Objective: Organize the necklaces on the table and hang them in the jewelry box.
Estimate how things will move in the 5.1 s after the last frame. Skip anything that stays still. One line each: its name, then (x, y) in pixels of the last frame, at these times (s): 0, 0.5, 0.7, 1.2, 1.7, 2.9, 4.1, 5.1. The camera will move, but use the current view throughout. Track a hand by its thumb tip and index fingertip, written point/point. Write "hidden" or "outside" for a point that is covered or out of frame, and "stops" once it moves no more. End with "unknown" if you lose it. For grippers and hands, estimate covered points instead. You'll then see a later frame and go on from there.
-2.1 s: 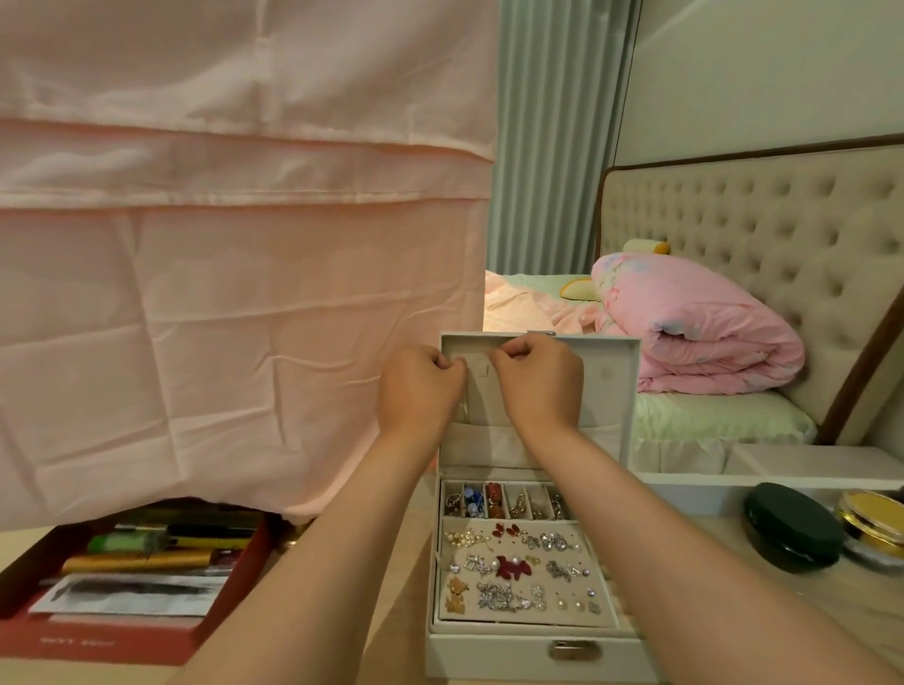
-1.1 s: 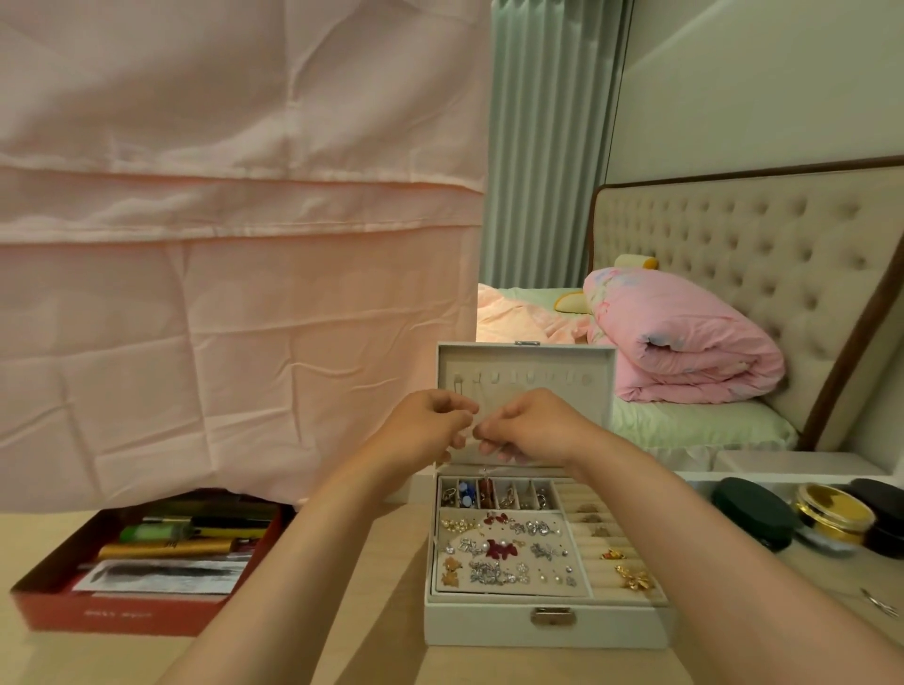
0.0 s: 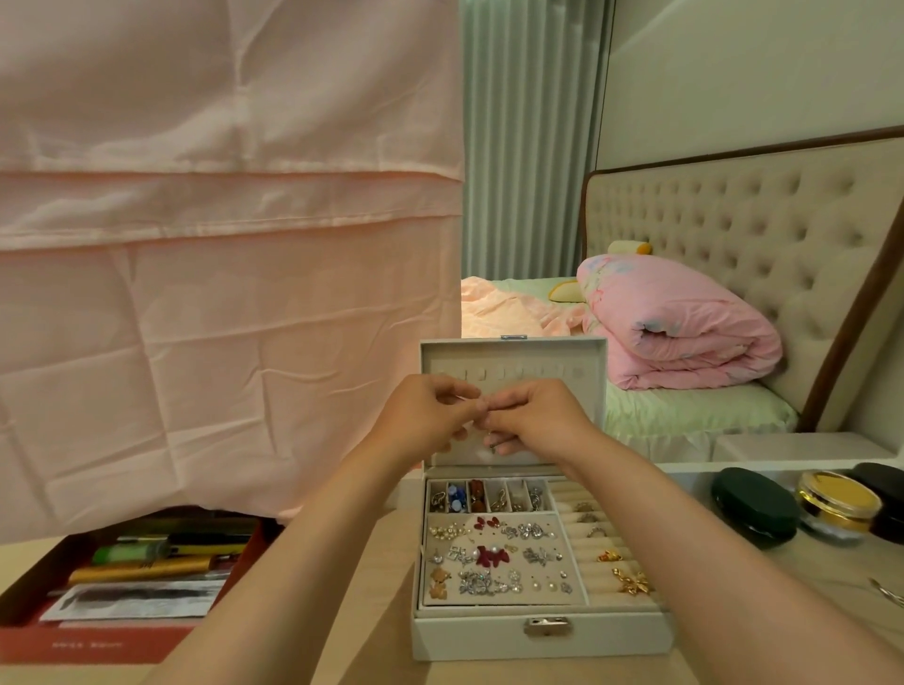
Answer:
thin silver necklace with pink pendant: (480, 412) (476, 393) (474, 392) (466, 402) (463, 394) stops
gold pendant necklace: hidden hidden hidden hidden hidden outside outside (495, 667)
left hand: (481, 399)/(479, 394) (453, 436)/(460, 422) (453, 439)/(460, 420) (449, 441)/(460, 423) (479, 442)/(483, 411) outside (498, 627)/(495, 639) (424, 643)/(422, 666)
right hand: (480, 423)/(476, 414) (484, 386)/(480, 379) (486, 375)/(479, 368) (474, 413)/(471, 410) (495, 423)/(484, 417) outside (534, 640)/(529, 651) (543, 653)/outside

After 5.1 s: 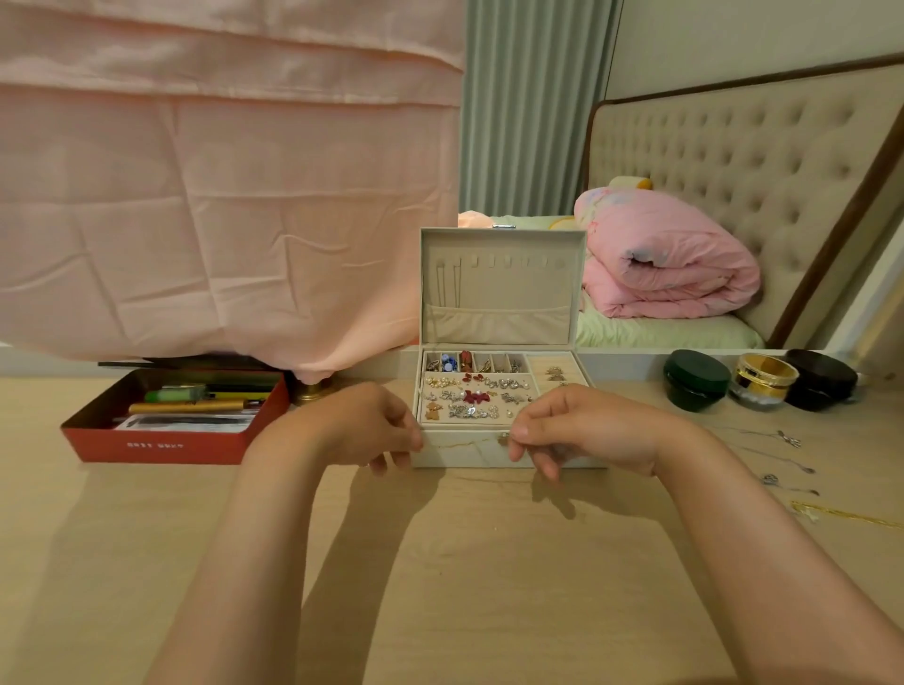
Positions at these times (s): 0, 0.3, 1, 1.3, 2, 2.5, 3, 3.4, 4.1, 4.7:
gold pendant necklace: (473, 446) (465, 446) (500, 420) (466, 433) (471, 362) (478, 271) (471, 268) (470, 296) (466, 288) (474, 290)
left hand: (421, 437)/(419, 451) (422, 456)/(435, 457) (516, 424)/(488, 434) (468, 361)/(451, 385) (484, 307)/(500, 320) (473, 246)/(459, 264) (459, 253)/(457, 274) (461, 280)/(458, 299) (460, 251)/(454, 269) (482, 283)/(489, 290)
right hand: (509, 434)/(513, 461) (493, 421)/(483, 439) (501, 410)/(516, 438) (524, 410)/(552, 437) (524, 291)/(507, 315) (491, 242)/(487, 261) (486, 246)/(485, 262) (481, 288)/(488, 307) (486, 245)/(493, 257) (466, 315)/(460, 315)

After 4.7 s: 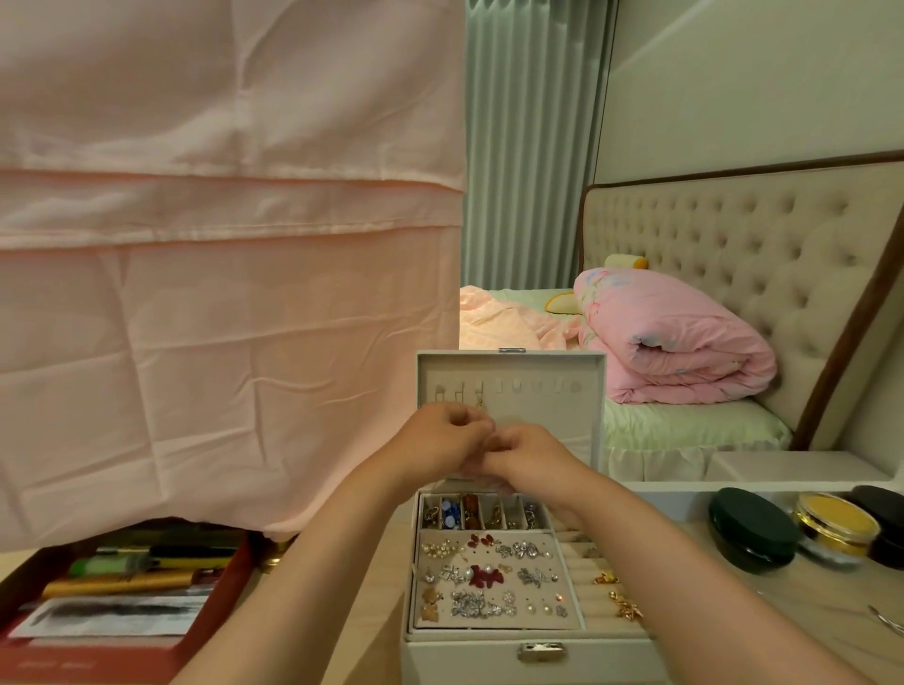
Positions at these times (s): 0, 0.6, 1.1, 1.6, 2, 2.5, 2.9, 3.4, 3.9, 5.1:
gold pendant necklace: (480, 428) (490, 403) (478, 411) stops
silver necklace with pale pendant: outside outside outside outside outside outside outside outside outside (546, 550)
left hand: (489, 423)/(497, 430) (470, 443)/(476, 423) (472, 454)/(470, 437) (515, 450)/(512, 427) (737, 575)/(740, 575) outside/(785, 682) (780, 684)/outside outside (749, 638)/(764, 678) (502, 498)/(491, 527)
right hand: (471, 461)/(463, 461) (509, 379)/(503, 390) (485, 408)/(480, 408) (528, 443)/(514, 431) (756, 611)/(749, 608) outside outside outside (771, 654)/(744, 643) (535, 488)/(527, 505)

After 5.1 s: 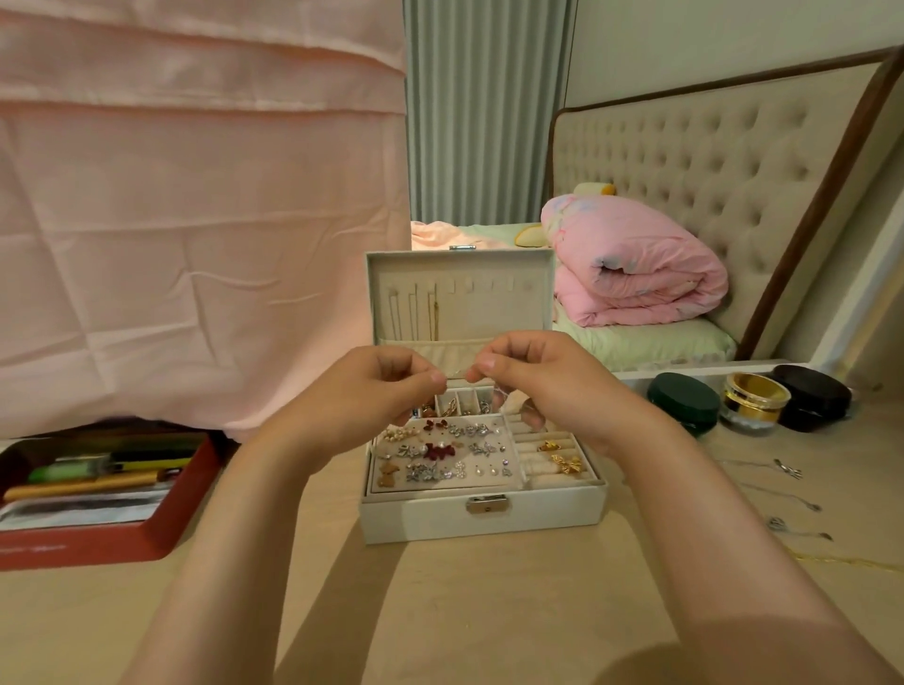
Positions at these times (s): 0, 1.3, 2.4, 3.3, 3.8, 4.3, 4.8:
silver necklace with pale pendant: (473, 384) (481, 339) (481, 365) (457, 285) (452, 290) (455, 324) (450, 334)
left hand: (447, 370)/(438, 398) (427, 394)/(435, 386) (432, 296)/(444, 325) (424, 276)/(427, 300) (430, 277)/(418, 305) (443, 308)/(445, 329) (435, 328)/(447, 313)
right hand: (479, 361)/(471, 376) (494, 316)/(488, 330) (471, 348)/(461, 357) (474, 259)/(477, 264) (470, 260)/(474, 271) (461, 301)/(463, 310) (460, 339)/(457, 353)

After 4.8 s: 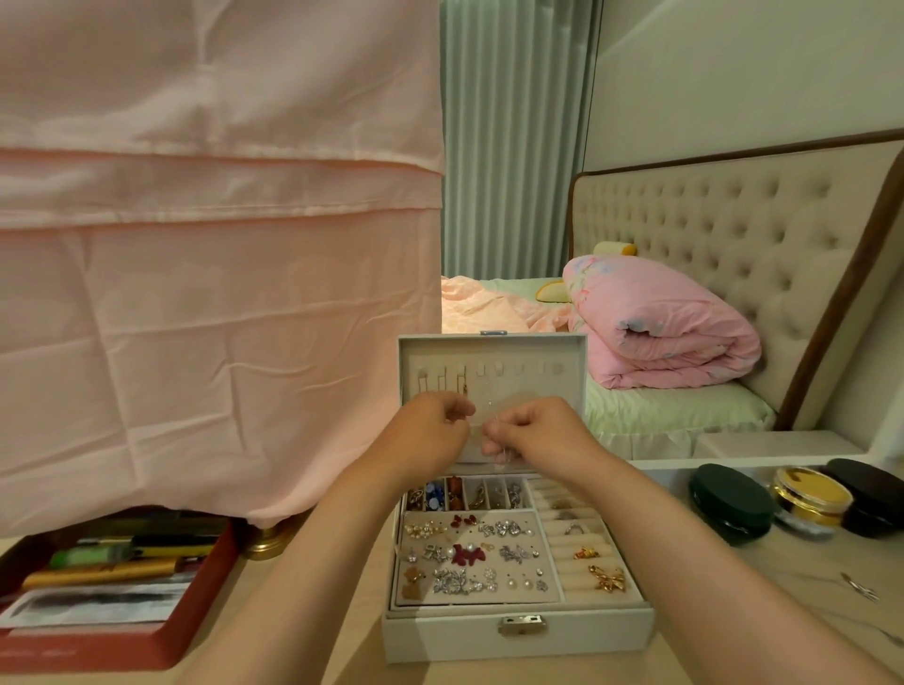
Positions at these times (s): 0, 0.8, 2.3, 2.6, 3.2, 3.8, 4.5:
silver necklace with pale pendant: (479, 421) (481, 392) stops
silver necklace with round pendant: hidden hidden outside outside outside (603, 651) (502, 547)
left hand: (465, 417)/(476, 399) (468, 439)/(466, 421) (769, 645)/(774, 645) (796, 637)/(813, 660) (691, 577)/(696, 611) (486, 536)/(481, 555) (492, 490)/(496, 488)
right hand: (489, 427)/(487, 442) (484, 390)/(481, 397) (791, 646)/(788, 655) (791, 601)/(795, 630) (707, 601)/(672, 605) (544, 538)/(536, 553) (504, 507)/(487, 497)

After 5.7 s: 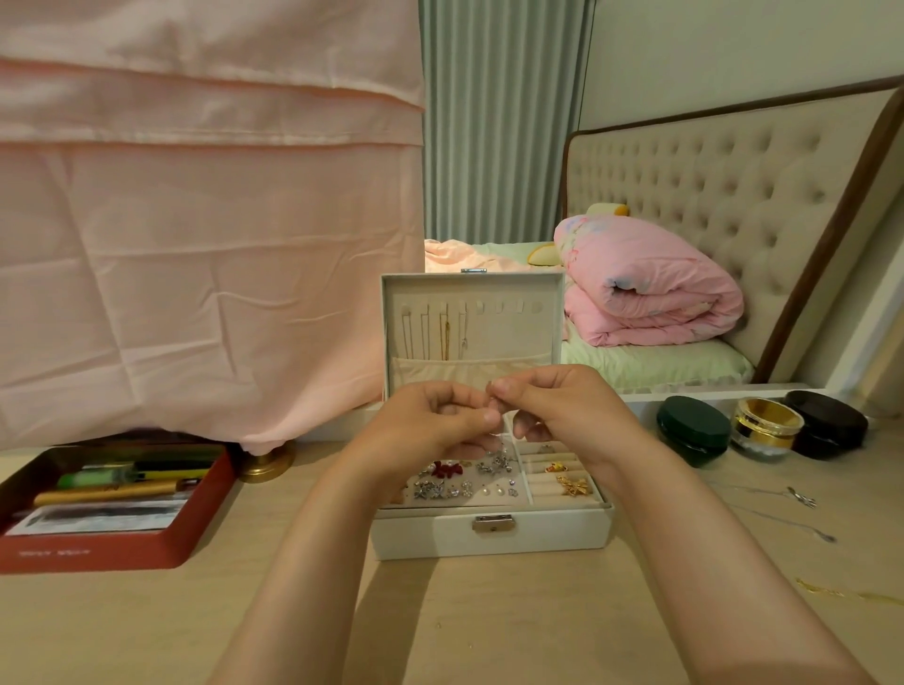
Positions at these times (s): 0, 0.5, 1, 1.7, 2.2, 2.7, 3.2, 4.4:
silver necklace with round pendant: (503, 419) (478, 407) (486, 406) (473, 354) (481, 310) (477, 306) (475, 341) (485, 332)
left hand: (496, 420)/(495, 413) (463, 396)/(464, 386) (463, 412)/(471, 401) (458, 316)/(457, 338) (466, 289)/(465, 303) (458, 296)/(459, 314) (469, 333)/(470, 347) (472, 371)/(465, 362)
right hand: (492, 385)/(488, 394) (494, 396)/(490, 413) (526, 355)/(544, 380) (518, 333)/(492, 374) (496, 300)/(487, 312) (491, 288)/(492, 297) (483, 343)/(480, 357) (484, 314)/(478, 308)

